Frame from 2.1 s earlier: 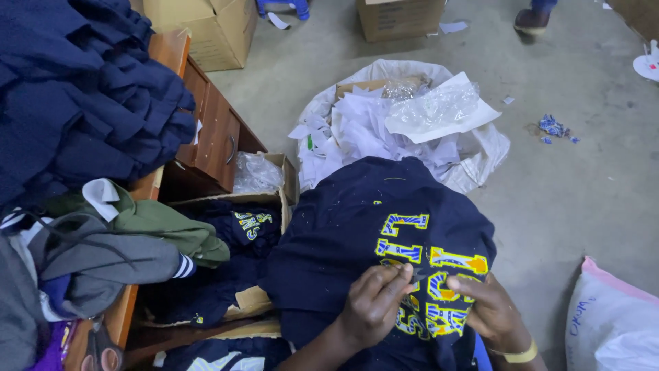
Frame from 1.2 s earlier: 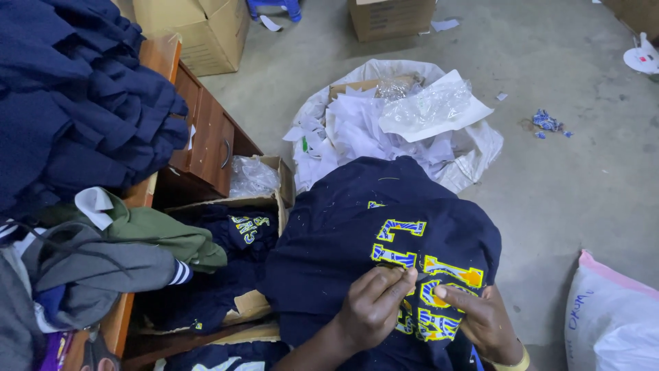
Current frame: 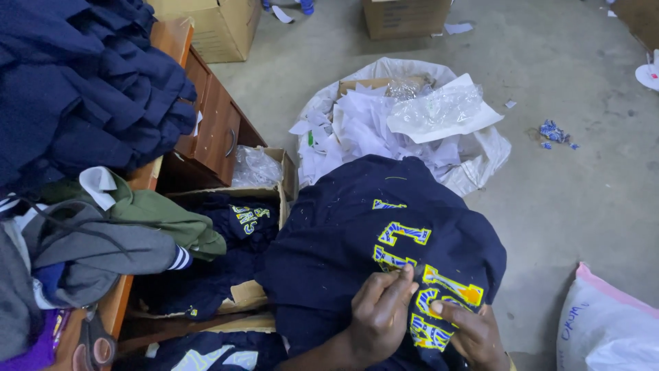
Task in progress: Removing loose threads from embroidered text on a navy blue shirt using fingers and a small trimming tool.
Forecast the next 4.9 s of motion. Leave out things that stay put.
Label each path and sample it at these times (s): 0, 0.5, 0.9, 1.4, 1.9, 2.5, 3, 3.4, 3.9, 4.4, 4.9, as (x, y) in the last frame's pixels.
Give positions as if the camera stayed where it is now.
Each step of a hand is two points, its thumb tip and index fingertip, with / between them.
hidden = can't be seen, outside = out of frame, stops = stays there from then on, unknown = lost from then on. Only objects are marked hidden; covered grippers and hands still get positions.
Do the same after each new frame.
navy shirt with ISK LIONS embroidery: (393, 283) (398, 277) (396, 278) (398, 279) (389, 263) (386, 265) (382, 273) (383, 274) stops
small purple thread snips: (406, 280) hidden hidden hidden hidden hidden (389, 250) stops
left hand: (412, 282)/(407, 265) (424, 288)/(427, 272) (429, 289)/(431, 273) (421, 287)/(437, 273) (388, 246)/(389, 230) (416, 293)/(425, 276) (391, 253)/(392, 238) (400, 260)/(406, 247) (401, 263)/(405, 250) (387, 256)/(387, 240) (385, 260)/(384, 246)
right hand: (434, 302)/(426, 281) (460, 281)/(445, 251) (468, 282)/(455, 251) (459, 288)/(451, 253) (482, 254)/(448, 243) (404, 215)/(421, 208) (416, 244)/(403, 226) (416, 236)/(402, 226) (418, 237)/(404, 228) (419, 239)/(412, 233) (419, 231)/(402, 220)

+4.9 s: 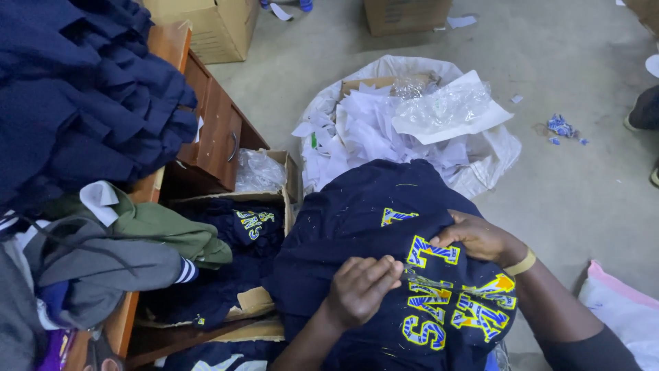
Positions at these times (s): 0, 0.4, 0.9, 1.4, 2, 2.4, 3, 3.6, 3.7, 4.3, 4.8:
navy shirt with ISK LIONS embroidery: (399, 291) (398, 290) (397, 290) (398, 306) (399, 318) (398, 316) (403, 314) (380, 256) (380, 256) (390, 273) (391, 271)
small purple thread snips: (402, 271) (402, 271) (397, 268) (396, 291) (401, 304) (397, 303) (390, 297) (367, 300) (364, 300) (379, 298) (400, 298)
left hand: (398, 279)/(398, 266) (399, 271)/(403, 261) (392, 273)/(397, 264) (398, 293)/(395, 280) (398, 304)/(400, 293) (401, 314)/(395, 297) (390, 301)/(389, 287) (357, 282)/(367, 262) (381, 304)/(389, 285) (397, 299)/(400, 275) (408, 303)/(408, 281)
right hand: (432, 246)/(413, 233) (432, 247)/(406, 237) (432, 247)/(405, 241) (427, 283)/(417, 255) (430, 297)/(418, 274) (456, 283)/(446, 265) (446, 275)/(437, 265) (489, 208)/(493, 208) (484, 241)/(483, 243) (462, 296)/(444, 271) (465, 296)/(444, 276)

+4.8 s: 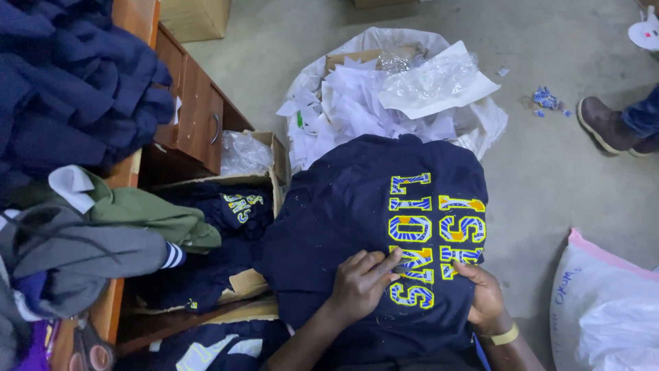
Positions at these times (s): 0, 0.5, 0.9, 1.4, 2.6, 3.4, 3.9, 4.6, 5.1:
navy shirt with ISK LIONS embroidery: (381, 242) (384, 241) (383, 242) (383, 243) (380, 225) (387, 216) (373, 207) (422, 310) hidden
navy shirt with ISK LIONS embroidery: (237, 209) (237, 209) (237, 209) (237, 209) (237, 209) (223, 217) (212, 195) (333, 261) (384, 280)
small purple thread snips: (391, 268) (392, 267) (411, 286) (412, 281) hidden hidden hidden hidden hidden
left hand: (399, 272)/(399, 251) (397, 270)/(399, 252) (411, 291)/(414, 271) (408, 289)/(413, 273) (418, 254)/(423, 239) (232, 217)/(236, 210) (221, 217)/(219, 210) (316, 364)/(322, 340) (342, 259)/(346, 236)
right hand: (455, 262)/(434, 245) (452, 260)/(434, 243) (449, 261)/(436, 243) (453, 262)/(433, 245) (465, 241)/(459, 244) (427, 204)/(421, 197) (380, 247)/(366, 235) (409, 205)/(409, 154) (434, 359)/(405, 306)

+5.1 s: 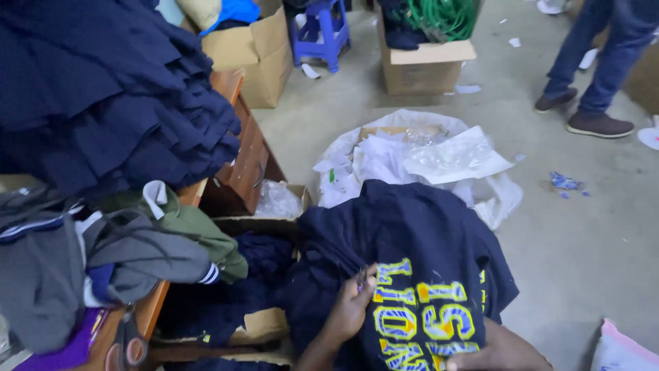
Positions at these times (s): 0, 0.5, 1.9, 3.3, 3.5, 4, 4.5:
navy shirt with ISK LIONS embroidery: (407, 289) (406, 292) (397, 276) (397, 272) (395, 272) (395, 264) (391, 255)
small purple thread snips: hidden hidden (427, 357) (405, 296) (403, 296) (391, 296) (380, 303)
left hand: (370, 277)/(374, 261) (354, 248)/(366, 250) (422, 354)/(448, 335) (395, 295)/(406, 287) (395, 294)/(407, 286) (398, 305)/(399, 283) (384, 300)/(375, 281)
right hand: (447, 364)/(423, 323) (436, 309)/(423, 285) (427, 296)/(422, 275) (450, 283)/(438, 271) (458, 312)/(453, 283) (456, 282)/(450, 277) (441, 279)/(435, 274)

